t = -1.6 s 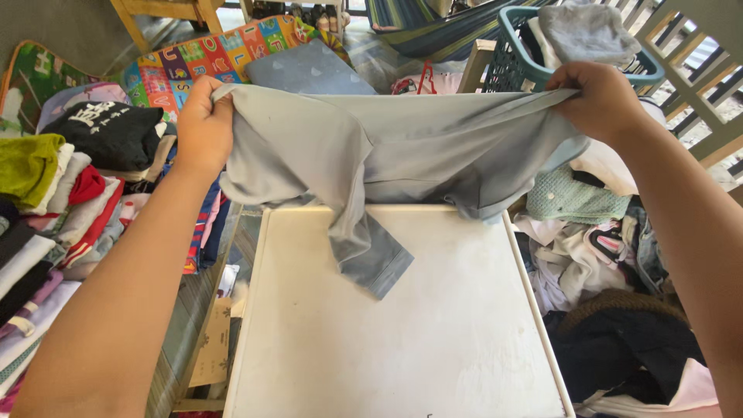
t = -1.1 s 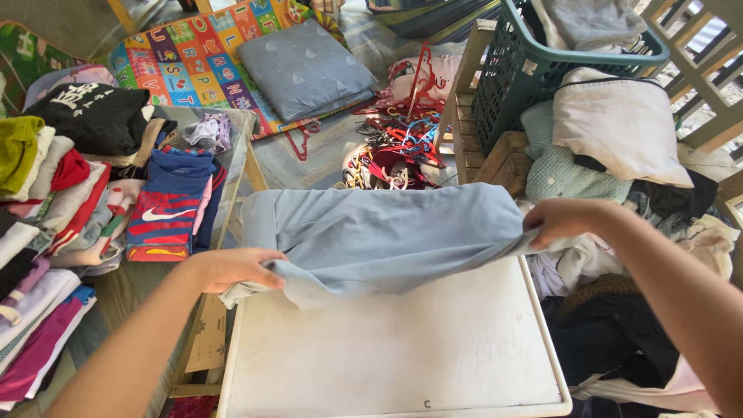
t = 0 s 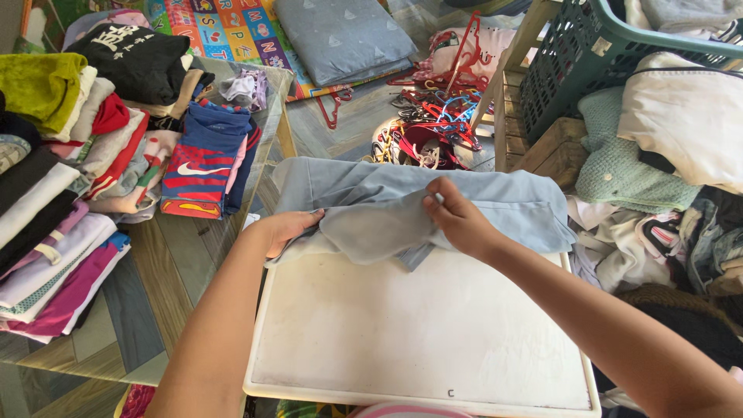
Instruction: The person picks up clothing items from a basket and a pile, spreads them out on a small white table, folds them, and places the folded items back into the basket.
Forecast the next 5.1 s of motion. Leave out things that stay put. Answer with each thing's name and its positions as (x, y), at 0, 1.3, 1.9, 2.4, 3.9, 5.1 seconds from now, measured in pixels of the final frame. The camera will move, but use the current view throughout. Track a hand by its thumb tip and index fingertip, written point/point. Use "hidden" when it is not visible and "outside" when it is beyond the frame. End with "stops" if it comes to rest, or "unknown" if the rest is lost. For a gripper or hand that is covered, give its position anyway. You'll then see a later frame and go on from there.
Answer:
light blue-grey long-sleeved shirt: (412, 209) (391, 204) (395, 208) (434, 257) (410, 211) (412, 256)
left hand: (325, 213)/(333, 232) (313, 200)/(319, 233) (329, 245)/(319, 241) (319, 331)/(315, 315) (334, 186)/(305, 164) (270, 280)/(253, 266)
right hand: (428, 202)/(428, 203) (490, 213)/(499, 173) (534, 224)/(516, 206) (609, 345)/(578, 343) (499, 205)/(519, 170) (561, 303)/(571, 295)

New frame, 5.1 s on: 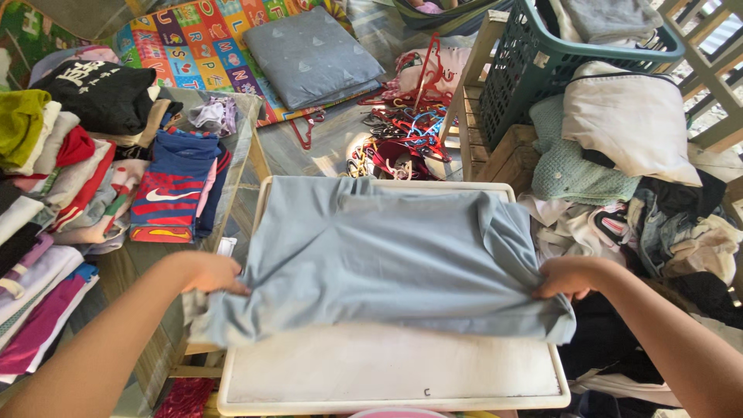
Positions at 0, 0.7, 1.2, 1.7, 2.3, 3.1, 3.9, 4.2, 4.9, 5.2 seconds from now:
light blue-grey long-sleeved shirt: (389, 261) (403, 285) (414, 282) (414, 288) (400, 283) (392, 279) (386, 278) (387, 278) (393, 278) (393, 272)
left hand: (249, 294)/(232, 283) (301, 205)/(274, 194) (310, 153)/(307, 151) (319, 184)/(308, 179) (317, 192)/(314, 180) stops
right hand: (534, 297)/(543, 289) (489, 226)/(497, 204) (534, 231)/(530, 227) (437, 179)/(433, 176) (388, 180)/(393, 180) (384, 161)/(383, 153) (371, 152)/(374, 159) (363, 142)/(362, 150) (355, 173)/(379, 169) (369, 167)/(381, 160)

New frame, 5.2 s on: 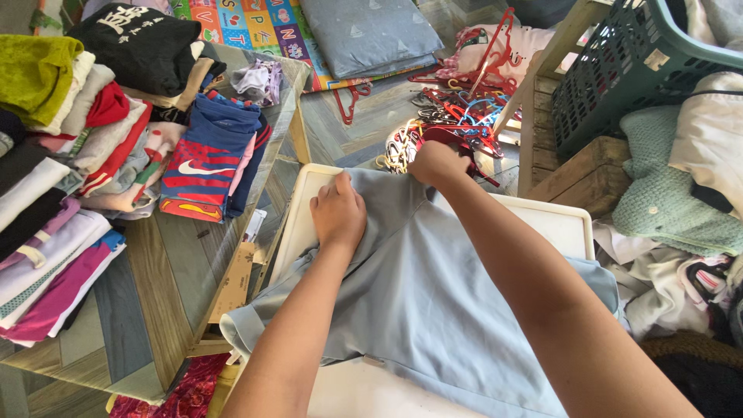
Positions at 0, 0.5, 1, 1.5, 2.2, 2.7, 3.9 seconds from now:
light blue-grey long-sleeved shirt: (424, 296) (417, 296) (419, 294) (447, 308) (434, 309) (436, 308) (410, 290)
left hand: (354, 193)/(347, 178) (355, 194)/(348, 178) (356, 196)/(351, 180) (356, 188)/(346, 174) (349, 207)/(349, 195) (342, 195)/(344, 186) (247, 224)/(244, 209)
right hand: (413, 169)/(427, 162) (415, 179)/(426, 175) (436, 121)/(429, 126) (575, 210)/(551, 184) (506, 313)/(535, 276) (590, 375)/(590, 364) (610, 271)/(607, 245)

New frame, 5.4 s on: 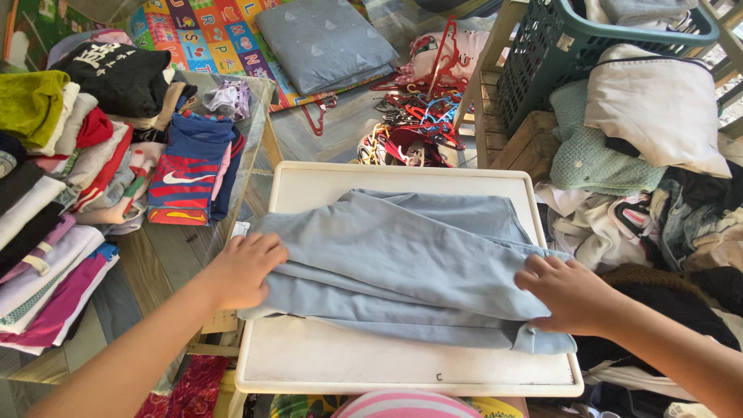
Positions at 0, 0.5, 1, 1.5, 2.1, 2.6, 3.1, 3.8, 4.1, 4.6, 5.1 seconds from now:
light blue-grey long-sleeved shirt: (401, 265) (408, 256) (394, 234) (399, 219) (409, 222) (417, 222) (378, 201) (406, 198) (423, 211) (422, 193) (382, 188)
left hand: (260, 286)/(282, 261) (248, 301)/(255, 275) (229, 239)/(242, 232) (348, 225)/(349, 210) (313, 261)/(310, 215) (288, 235)/(270, 202) (287, 79)/(320, 90) (501, 178)/(488, 150) (519, 234)/(505, 209) (444, 173)/(462, 177) (333, 174)/(314, 164)
right hand: (535, 324)/(519, 289) (505, 331)/(495, 314) (530, 220)/(510, 217) (428, 217)/(425, 194) (428, 234)/(442, 189) (378, 258)/(377, 212) (357, 218)/(376, 187) (468, 165)/(455, 169) (525, 175)/(501, 179) (509, 144)/(481, 147) (405, 217)/(408, 183)

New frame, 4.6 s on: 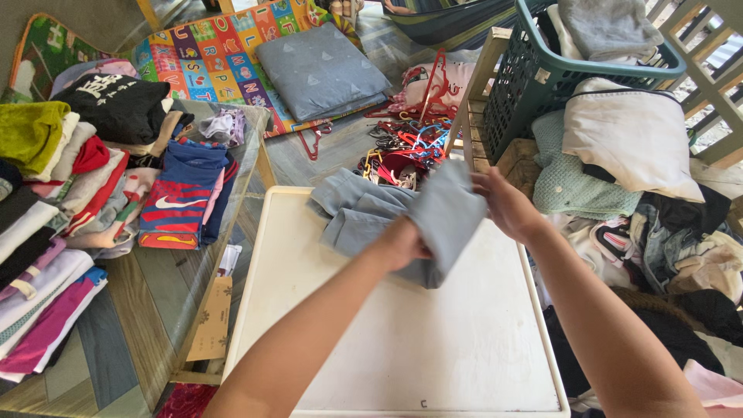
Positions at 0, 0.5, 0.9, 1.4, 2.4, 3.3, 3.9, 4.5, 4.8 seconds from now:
light blue-grey long-sleeved shirt: (406, 221) (367, 215) (366, 213) (413, 226) (508, 142) (538, 59) outside outside outside
left hand: (426, 202)/(444, 206) (320, 203)/(302, 193) (404, 276)/(408, 232) (377, 172)/(399, 184) (415, 209)/(411, 184) (417, 209)/(409, 184) outside/(549, 22) (543, 63)/(527, 40) (538, 72)/(527, 58)
right hand: (487, 174)/(462, 177) (390, 244)/(393, 210) (434, 218)/(435, 207) (449, 232)/(449, 194) (529, 157)/(518, 138) (554, 82)/(535, 73) (615, 19)/(598, 17) (620, 12)/outside (543, 13)/outside

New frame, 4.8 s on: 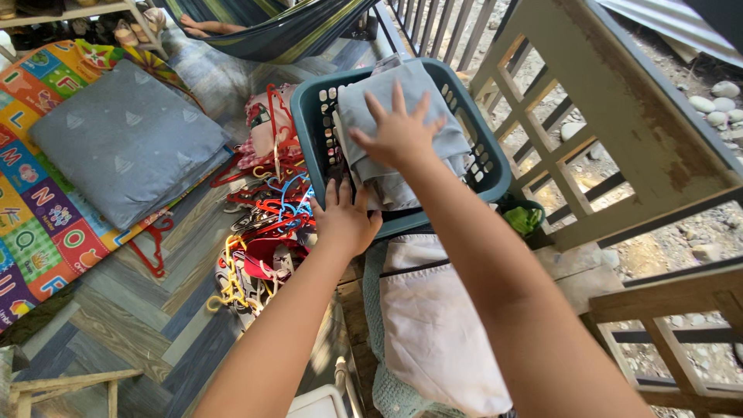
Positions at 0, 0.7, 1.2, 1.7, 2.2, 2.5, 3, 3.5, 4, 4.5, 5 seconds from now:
light blue-grey long-sleeved shirt: (401, 130) (402, 132) (426, 331) stops
left hand: (376, 215)/(362, 185) (373, 217)/(366, 193) (367, 214)/(362, 197) outside/(236, 399) outside/(207, 406) outside outside outside outside outside outside
right hand: (357, 143)/(370, 100) (369, 159)/(382, 117) (364, 146)/(375, 104) outside/(274, 400) outside outside outside outside outside outside outside

